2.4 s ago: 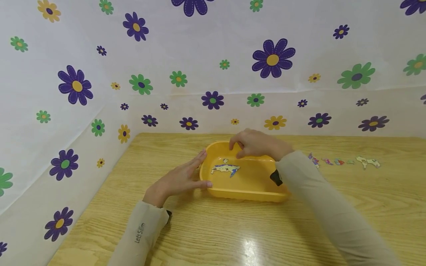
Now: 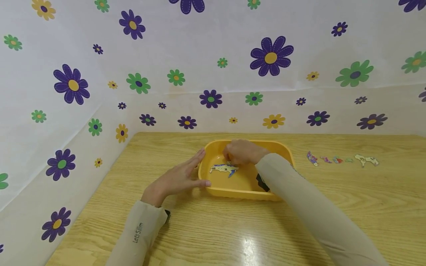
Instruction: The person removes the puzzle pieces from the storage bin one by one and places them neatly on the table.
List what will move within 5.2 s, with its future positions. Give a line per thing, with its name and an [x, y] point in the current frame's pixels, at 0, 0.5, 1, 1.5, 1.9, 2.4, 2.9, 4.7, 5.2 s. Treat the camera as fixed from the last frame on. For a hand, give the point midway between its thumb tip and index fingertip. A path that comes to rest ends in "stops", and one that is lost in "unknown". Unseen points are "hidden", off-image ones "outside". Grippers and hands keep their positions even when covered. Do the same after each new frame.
small oval pale puzzle piece: [229, 163] [233, 155] [237, 147] [255, 142] [271, 142] [290, 144] [309, 145] hidden [385, 163]
right hand: [230, 161] [233, 156] [238, 147] [254, 143] [270, 143] [287, 145] [305, 147] unknown

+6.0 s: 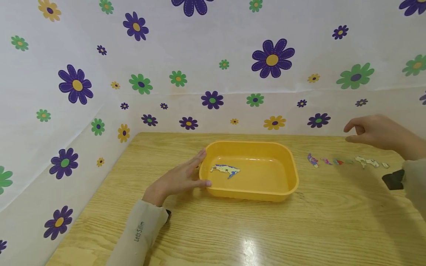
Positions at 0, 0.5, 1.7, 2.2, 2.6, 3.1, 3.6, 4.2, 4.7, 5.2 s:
large cream and blue puzzle piece: [226, 170] [226, 170] [226, 170] [226, 170] [226, 170] [226, 170] [224, 169] [223, 169] [225, 164] [231, 153]
right hand: [343, 137] [311, 134] [256, 140] [242, 149] [234, 158] [231, 170] [232, 173] [230, 173] [234, 168] [239, 158]

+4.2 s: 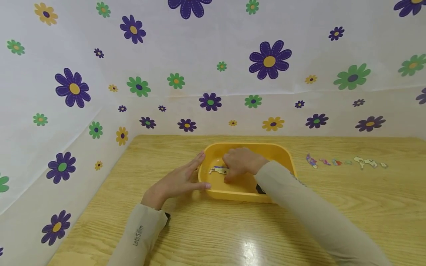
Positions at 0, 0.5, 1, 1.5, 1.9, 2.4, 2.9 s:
large cream and blue puzzle piece: [222, 171] [224, 166] [230, 154] [245, 145] [261, 140] [281, 140] [305, 139]
right hand: [229, 174] [233, 169] [237, 159] [252, 151] [266, 148] [285, 147] [306, 148]

